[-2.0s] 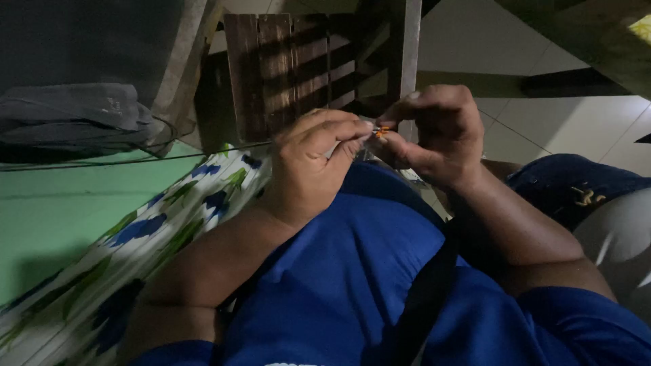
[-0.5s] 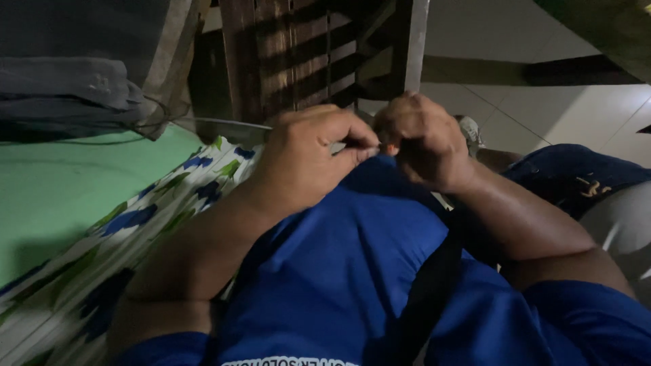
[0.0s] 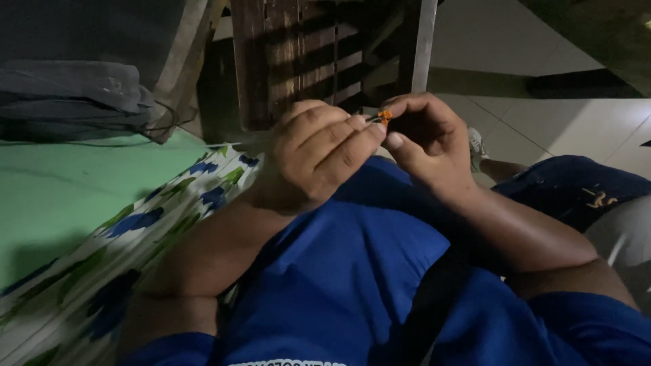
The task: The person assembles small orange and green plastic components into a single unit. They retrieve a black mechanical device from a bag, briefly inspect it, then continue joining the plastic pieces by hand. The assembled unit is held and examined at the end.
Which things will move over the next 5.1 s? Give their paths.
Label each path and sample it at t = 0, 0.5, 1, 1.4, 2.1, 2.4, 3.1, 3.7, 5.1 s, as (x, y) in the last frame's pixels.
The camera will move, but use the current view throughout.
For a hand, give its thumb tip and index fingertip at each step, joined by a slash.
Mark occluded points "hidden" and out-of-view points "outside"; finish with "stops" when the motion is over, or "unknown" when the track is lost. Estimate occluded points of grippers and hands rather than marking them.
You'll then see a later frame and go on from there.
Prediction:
small orange connector cap: (386, 116) (379, 106) hidden hidden (377, 106) (375, 104) (382, 127) (376, 136) (360, 124)
thin black cable: (209, 144) (195, 145) (198, 150) (194, 147) (191, 135) (191, 138) (185, 156) (179, 174) hidden
left hand: (375, 139)/(381, 125) (358, 118)/(382, 114) (355, 119)/(375, 110) (352, 113)/(371, 102) (357, 109)/(363, 97) (366, 118)/(367, 108) (363, 124)/(371, 118) (363, 136)/(367, 135) (345, 134)/(347, 119)
right hand: (391, 137)/(391, 115) (378, 118)/(379, 104) (378, 115)/(382, 111) (377, 113)/(378, 106) (377, 117)/(372, 104) (378, 119)/(376, 106) (376, 134)/(382, 123) (375, 144)/(378, 129) unknown

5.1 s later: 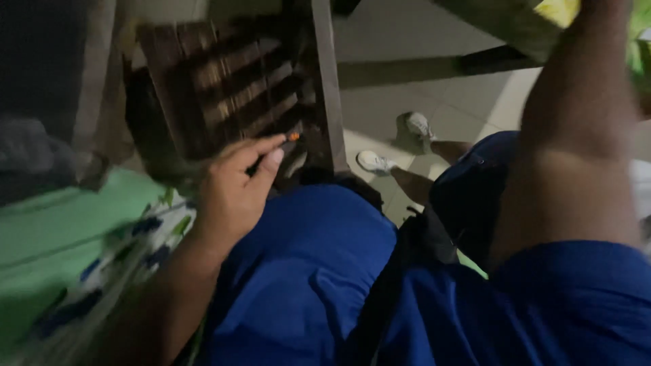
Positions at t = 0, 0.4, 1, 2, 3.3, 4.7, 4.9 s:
small orange connector cap: (294, 136) (270, 113) (274, 95) (332, 69) hidden hidden hidden
long orange plastic fiber holder: hidden hidden (322, 109) (248, 102) (240, 104) (237, 110) (233, 110)
thin black cable: hidden (117, 237) (117, 229) (268, 133) (154, 231) (110, 266) (110, 265)
left hand: (281, 150)/(282, 134) (271, 142)/(273, 128) (290, 136)/(283, 116) (243, 121)/(245, 114) (248, 118)/(244, 94) (243, 120)/(250, 106) (239, 119)/(246, 106)

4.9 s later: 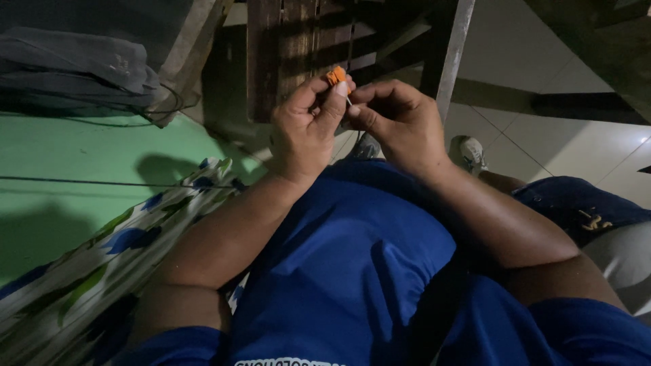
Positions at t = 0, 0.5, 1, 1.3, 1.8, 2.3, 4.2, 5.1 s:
long orange plastic fiber holder: (338, 77) (339, 85) (329, 70) (326, 69) (334, 72) (342, 76) hidden (324, 82)
thin black cable: (178, 185) (178, 177) (162, 197) (171, 169) (171, 173) (171, 172) (163, 161) (121, 198)
left hand: (343, 87)/(349, 78) (340, 87)/(346, 86) (318, 66)/(325, 58) (315, 65)/(323, 60) (332, 74)/(334, 60) (326, 67)/(336, 57) (354, 95)/(361, 103) (346, 96)/(354, 76)
right hand: (356, 111)/(357, 97) (349, 116)/(355, 87) (354, 112)/(355, 91) (352, 103)/(350, 103) (360, 103)/(358, 104) (362, 102)/(363, 105) (614, 15)/(586, 9) (378, 122)/(362, 95)

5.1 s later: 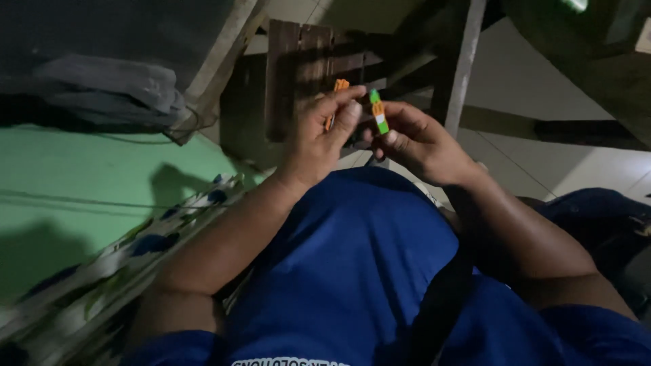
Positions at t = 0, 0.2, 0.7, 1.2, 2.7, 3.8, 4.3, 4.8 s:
long orange plastic fiber holder: (338, 97) (339, 98) (343, 101) (344, 99) (347, 114) (279, 40) (341, 79) (377, 114)
green and orange fiber connector: (378, 112) (364, 125) (364, 124) (362, 121) hidden hidden hidden hidden
thin black cable: (153, 203) (153, 188) (159, 191) (160, 192) (215, 161) hidden (48, 199) (6, 208)
black sling bag: hidden hidden hidden hidden hidden (344, 162) (379, 195) (359, 280)
left hand: (358, 109)/(365, 91) (367, 124)/(366, 105) (367, 123)/(367, 106) (367, 123)/(367, 112) (354, 121)/(354, 114) (277, 79)/(291, 69) (341, 138)/(346, 109) (373, 195)/(376, 136)
right hand: (388, 133)/(372, 109) (375, 144)/(359, 122) (373, 142)/(360, 128) (368, 138)/(362, 129) outside (269, 353)/(230, 332) (429, 152)/(446, 96) outside/(407, 345)

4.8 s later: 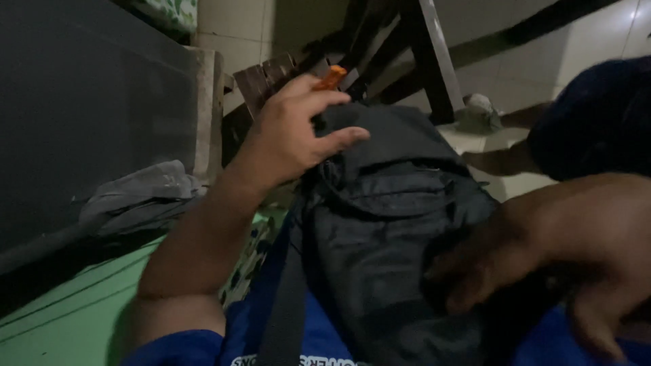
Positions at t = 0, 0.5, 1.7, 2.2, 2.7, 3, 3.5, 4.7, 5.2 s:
long orange plastic fiber holder: (331, 78) (388, 104) (310, 28) (284, 36) (291, 54) (290, 67) (266, 85) (272, 91) (296, 94)
black fiber cleaver device: hidden hidden hidden hidden (451, 119) (423, 112) (304, 56) outside (280, 65)
thin black cable: (102, 278) hidden (158, 178) (155, 185) (164, 169) (131, 237) (124, 267) (115, 278) (128, 265)
black sling bag: (397, 224) (411, 244) (342, 233) (343, 205) (369, 194) (345, 220) stops
left hand: (363, 142)/(343, 98) (386, 145)/(369, 133) (331, 66)/(315, 64) (316, 70)/(299, 70) (318, 89)/(303, 84) (328, 120)/(310, 81) (297, 128)/(311, 89) (265, 103)/(275, 93) (288, 100)/(286, 118)
right hand: (552, 275)/(466, 252) (409, 222)/(393, 183) (339, 170)/(326, 160) (365, 175)/(344, 151) (480, 91)/(429, 90) (466, 66)/(434, 61) (383, 123)/(371, 112) (360, 20)/outside (324, 97)/(304, 40)

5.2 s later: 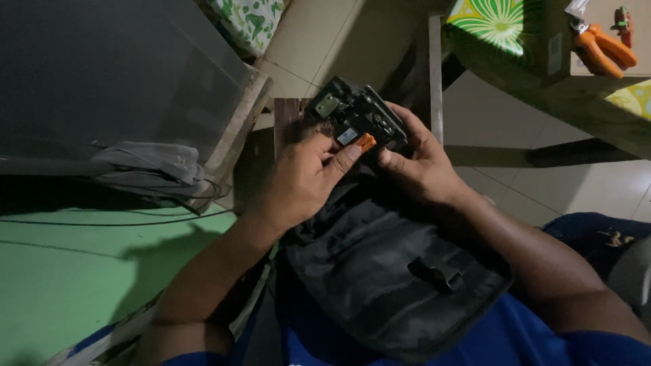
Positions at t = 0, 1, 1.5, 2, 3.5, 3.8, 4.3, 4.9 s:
long orange plastic fiber holder: (362, 144) (350, 156) (331, 183) (338, 189) (341, 201) (342, 201) (341, 202) (360, 177)
black fiber cleaver device: (358, 117) (335, 140) (321, 136) (327, 142) (336, 150) (337, 150) (337, 151) (330, 163)
thin black cable: (168, 222) (162, 216) (165, 216) (174, 219) (186, 219) (187, 218) (188, 217) (192, 210)
left hand: (356, 147)/(344, 158) (352, 155)/(352, 130) (344, 144)/(345, 158) (348, 169)/(359, 153) (358, 164)/(355, 172) (358, 166)/(355, 177) (359, 164)/(361, 169) (367, 185)/(366, 181)
right hand: (381, 155)/(382, 105) (369, 173)/(356, 118) (381, 147)/(386, 101) (385, 134)/(390, 129) (390, 156)/(374, 144) (391, 157)/(367, 143) (391, 157)/(390, 145) (406, 139)/(419, 134)

